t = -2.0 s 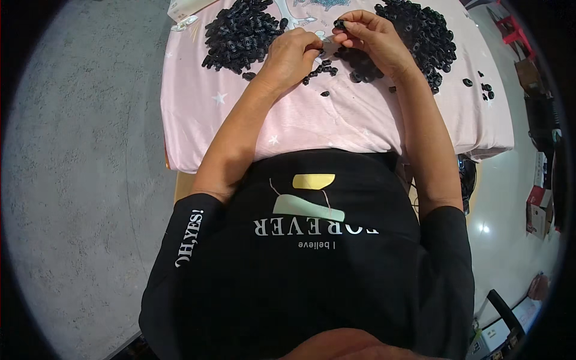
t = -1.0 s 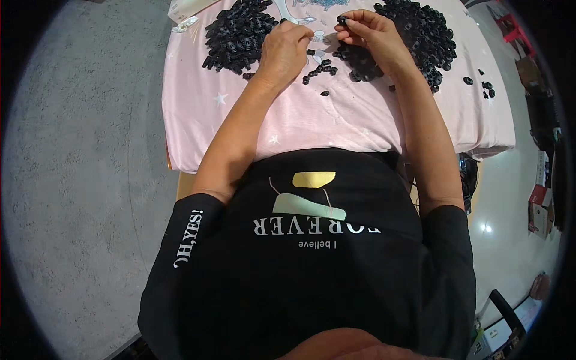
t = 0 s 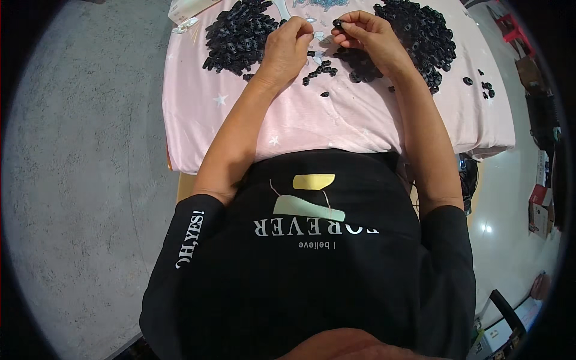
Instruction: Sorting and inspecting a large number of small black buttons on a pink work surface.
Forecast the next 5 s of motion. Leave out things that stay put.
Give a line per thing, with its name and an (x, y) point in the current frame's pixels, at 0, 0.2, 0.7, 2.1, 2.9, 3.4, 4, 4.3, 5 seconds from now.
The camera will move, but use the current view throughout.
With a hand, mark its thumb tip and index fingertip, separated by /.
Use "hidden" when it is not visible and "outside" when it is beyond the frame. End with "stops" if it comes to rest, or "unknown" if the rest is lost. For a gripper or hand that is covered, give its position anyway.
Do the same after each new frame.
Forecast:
black oval button: (337, 24) (335, 27) (330, 33) (334, 31) (334, 30) (332, 31) stops
small black insert piece: (311, 53) (311, 53) hidden hidden hidden (318, 38) (323, 36) hidden hidden
left hand: (309, 35)/(308, 32) (318, 38)/(316, 33) (320, 39)/(320, 34) (313, 55)/(308, 49) (303, 43)/(305, 42) (313, 42)/(314, 39) (319, 37)/(322, 34) stops
right hand: (345, 24)/(338, 21) (343, 26)/(335, 24) (337, 30)/(329, 29) (339, 28)/(332, 28) (340, 29)/(332, 28) (337, 30)/(330, 30) stops

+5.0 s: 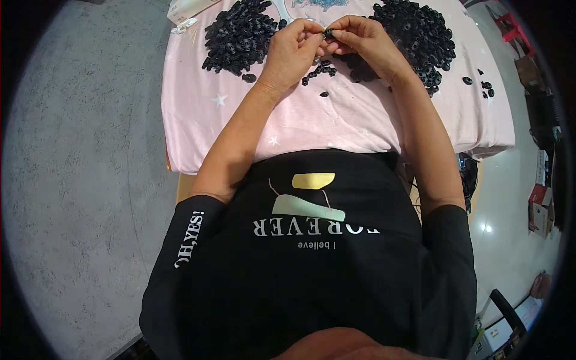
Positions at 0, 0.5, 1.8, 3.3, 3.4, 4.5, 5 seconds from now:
left hand: (320, 37)/(322, 33) (318, 39)/(318, 33) (321, 34)/(320, 29) (317, 38)/(317, 47) (317, 39)/(318, 47) (318, 36)/(318, 43) (327, 38)/(325, 43)

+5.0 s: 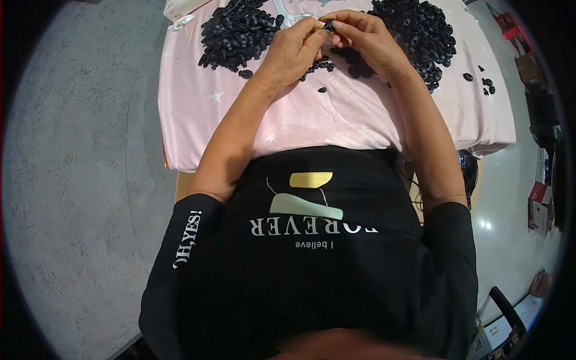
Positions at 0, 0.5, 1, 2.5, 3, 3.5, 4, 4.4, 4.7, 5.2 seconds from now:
left hand: (324, 33)/(323, 38) (331, 41)/(331, 23) (331, 44)/(331, 24) (317, 33)/(317, 46) (316, 36)/(319, 49) (321, 34)/(322, 46) (316, 29)/(319, 40) (318, 31)/(320, 39) (318, 33)/(320, 40) (313, 28)/(314, 39)

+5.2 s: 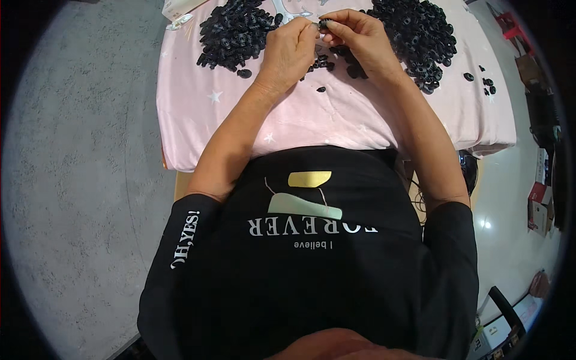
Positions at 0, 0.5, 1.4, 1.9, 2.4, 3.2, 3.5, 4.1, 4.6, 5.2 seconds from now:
black oval button: (322, 24) (322, 26) (322, 26) (323, 30) (323, 25) (321, 31) (310, 25) hidden hidden hidden
left hand: (312, 27)/(313, 38) (314, 30)/(312, 39) (317, 31)/(319, 43) (322, 41)/(316, 43) (323, 37)/(317, 26) (324, 40)/(326, 25) (313, 31)/(310, 20) (267, 25)/(271, 16) (270, 32)/(270, 25) (248, 42)/(249, 34)
right hand: (328, 24)/(321, 21) (328, 25)/(321, 21) (328, 26)/(321, 23) (326, 27)/(320, 22) (331, 24)/(319, 17) (324, 30)/(316, 17) (326, 27)/(315, 18) (345, 15)/(337, 9) (337, 20)/(330, 15) (340, 19)/(334, 12)

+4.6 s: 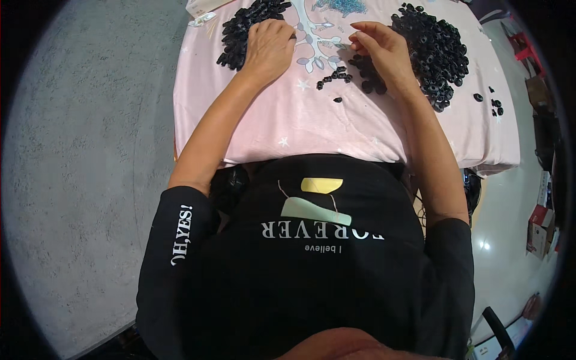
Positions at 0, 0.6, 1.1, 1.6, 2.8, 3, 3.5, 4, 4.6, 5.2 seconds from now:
left hand: (291, 38)/(292, 32) (269, 46)/(271, 38) (294, 39)/(295, 30) (322, 52)/(324, 48) (288, 27)/(288, 21) (296, 31)/(296, 25) (326, 63)/(329, 59) (327, 67)/(330, 63) (339, 65)/(334, 62) (342, 59)/(341, 53)
right hand: (357, 34)/(351, 27) (360, 32)/(354, 25) (373, 29)/(366, 20) (355, 50)/(355, 49) (359, 52)/(358, 48) (360, 52)/(358, 49) (362, 51)/(358, 48) (366, 57)/(364, 53) (359, 58)/(353, 47) (425, 14)/(407, 6)

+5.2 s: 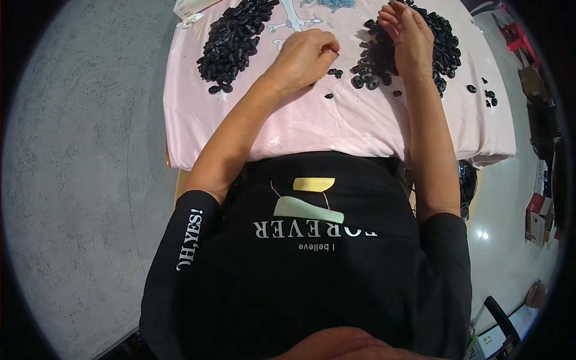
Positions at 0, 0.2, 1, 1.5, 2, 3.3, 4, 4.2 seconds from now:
black oval button: hidden hidden (349, 58) (337, 39) (352, 25) (343, 33) (341, 37) (339, 37)
left hand: (331, 55)/(331, 49) (342, 63)/(343, 58) (342, 56)/(341, 52) (329, 38)/(332, 38) (309, 33)/(314, 29) (323, 39)/(322, 36) (327, 38)/(329, 36) (327, 38)/(329, 37)
right hand: (415, 6)/outside (410, 8)/(393, 3) (376, 15)/(367, 12) (345, 39)/(339, 33) (357, 25)/(353, 20) (349, 34)/(342, 31) (346, 38)/(338, 34) (345, 37)/(338, 34)

